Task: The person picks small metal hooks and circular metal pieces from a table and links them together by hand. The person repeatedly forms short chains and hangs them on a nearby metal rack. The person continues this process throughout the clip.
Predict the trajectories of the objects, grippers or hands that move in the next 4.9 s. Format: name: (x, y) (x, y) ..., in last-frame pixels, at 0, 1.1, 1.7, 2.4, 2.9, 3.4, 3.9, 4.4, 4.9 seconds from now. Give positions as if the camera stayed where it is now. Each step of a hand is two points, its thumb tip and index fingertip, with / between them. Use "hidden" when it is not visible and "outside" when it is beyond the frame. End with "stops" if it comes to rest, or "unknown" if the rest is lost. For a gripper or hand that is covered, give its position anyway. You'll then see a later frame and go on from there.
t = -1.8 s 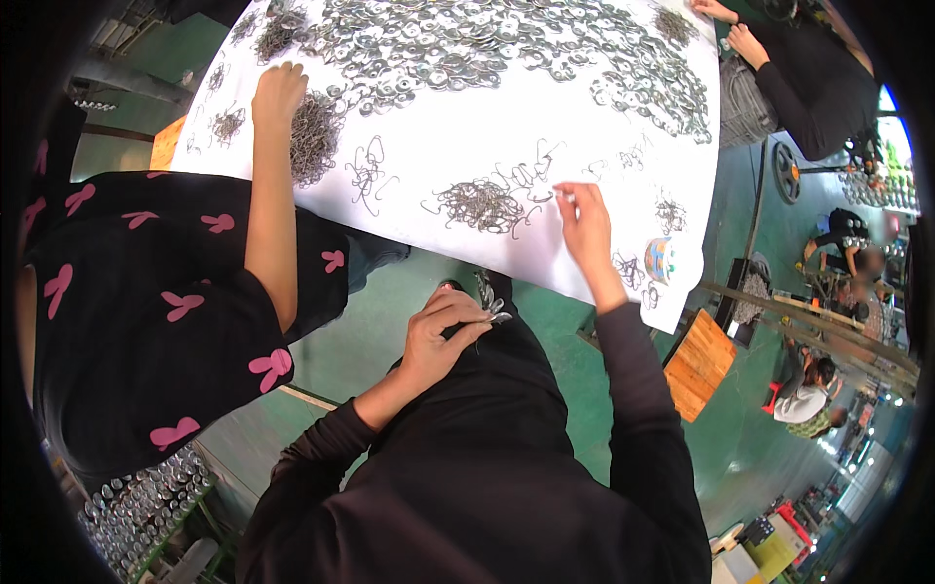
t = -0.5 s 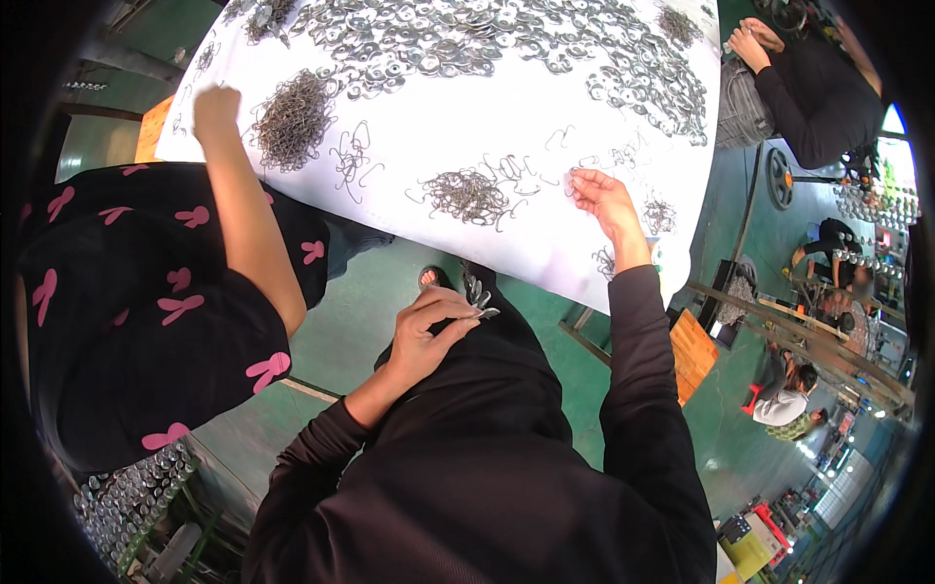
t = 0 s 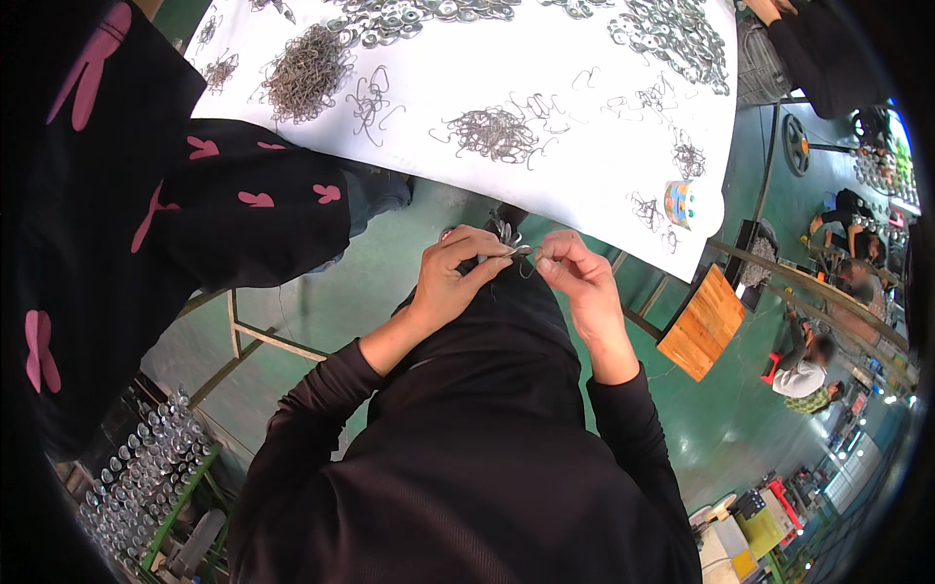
chain of shiny metal discs and hooks: (505, 237) (521, 232) (501, 238) (509, 231) (507, 228) (503, 225) (498, 232) (483, 242) (472, 237)
small wire hook: (529, 263) (527, 288) (496, 267) hidden hidden hidden hidden hidden hidden
shiny round metal disc: hidden hidden (505, 208) (514, 239) (504, 244) (500, 244) (502, 251) (493, 250) (481, 243)
small wire hook: hidden hidden hidden hidden hidden (584, 134) (569, 167) (504, 261) (489, 247)
left hand: (500, 264)/(502, 252) (444, 19)/(430, 18) (486, 214)/(487, 203) (493, 247)/(491, 236) (484, 256)/(484, 246) (487, 257)/(482, 245) (489, 260)/(483, 252) (480, 262)/(474, 252) (465, 257)/(462, 246)
right hand: (539, 265)/(540, 261) (531, 275)/(528, 272) (524, 250)/(525, 242) (517, 249)/(531, 245) (592, 133)/(616, 109) (596, 137)/(598, 131) (572, 171)/(570, 170) (516, 258)/(517, 257) (500, 244)/(497, 244)

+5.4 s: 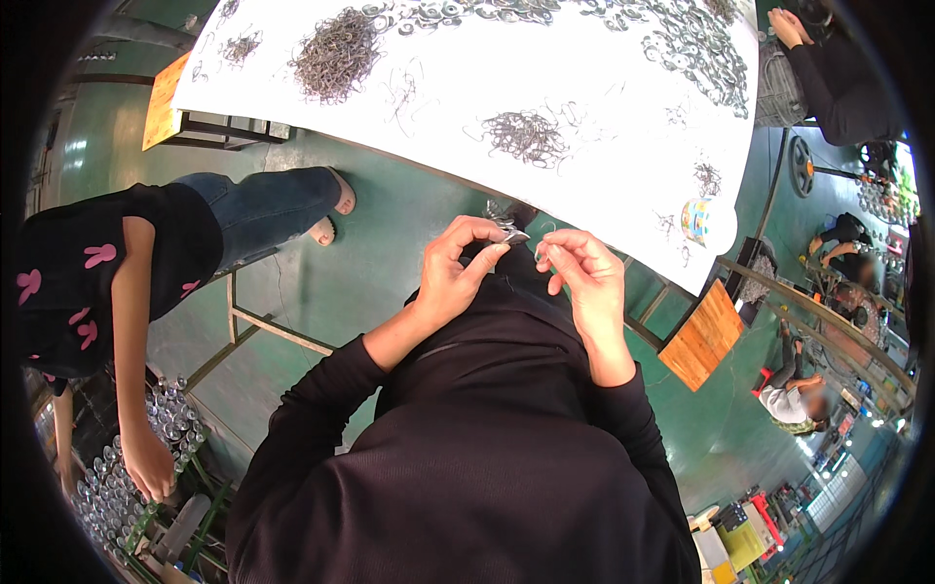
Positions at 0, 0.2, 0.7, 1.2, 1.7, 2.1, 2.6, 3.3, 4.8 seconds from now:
chain of shiny metal discs and hooks: (505, 228) (510, 229) (519, 244) (516, 237) (528, 244) (545, 249) (551, 251) (529, 255) (505, 262)
shiny round metal disc: hidden hidden hidden hidden hidden hidden (480, 25) (535, 237) (495, 268)
left hand: (502, 249)/(498, 239) (504, 250)/(501, 240) (508, 255)/(505, 246) (514, 262)/(510, 255) (501, 182)/(501, 174) (445, 24)/(442, 19) (475, 33)/(469, 31) (516, 249)/(517, 234) (483, 284)/(478, 277)
right hand: (552, 248)/(547, 233) (552, 256)/(544, 244) (548, 245)/(539, 244) (545, 242)/(540, 248) (549, 279)/(551, 270) (560, 291)/(558, 282) (564, 281)/(555, 277) (547, 259)/(544, 254) (649, 138)/(651, 131)

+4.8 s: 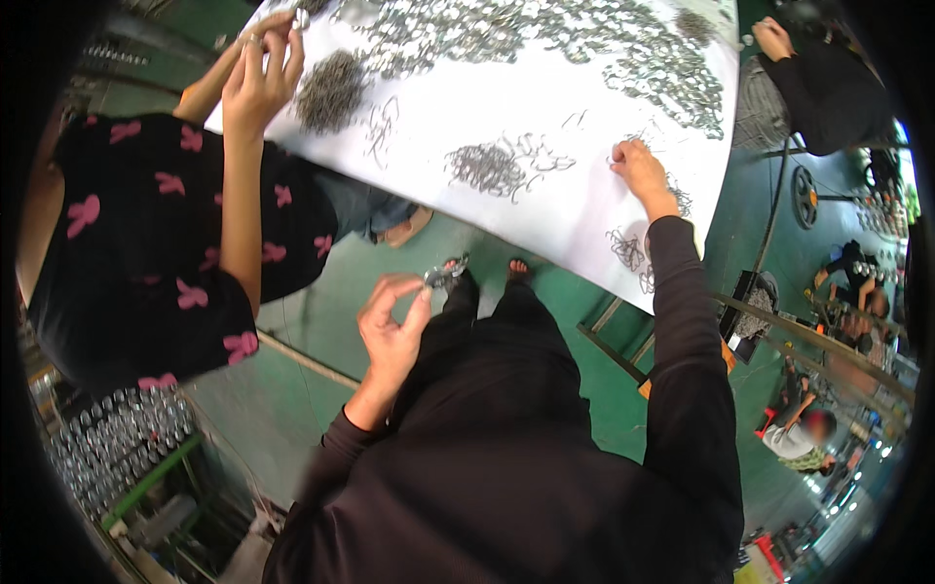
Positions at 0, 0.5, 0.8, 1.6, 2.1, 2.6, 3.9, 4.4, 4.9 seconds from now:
chain of shiny metal discs and hooks: (444, 273) (411, 280) (407, 290) (375, 414) (354, 564) outside outside outside outside
shiny round metal disc: (435, 277) (406, 282) (405, 286) hidden hidden hidden hidden hidden hidden
small wire hook: hidden (523, 215) (431, 292) (341, 477) (306, 559) outside hidden hidden hidden
left hand: (424, 291)/(418, 284) (401, 301)/(392, 293) (402, 305)/(391, 298) (372, 421)/(358, 411) (398, 536)/(385, 536) outside outside unknown
right hand: (617, 164)/(619, 158) (528, 199)/(522, 203) (439, 264)/(435, 264) (366, 387)/(360, 393) (296, 556)/(298, 558) outside unknown

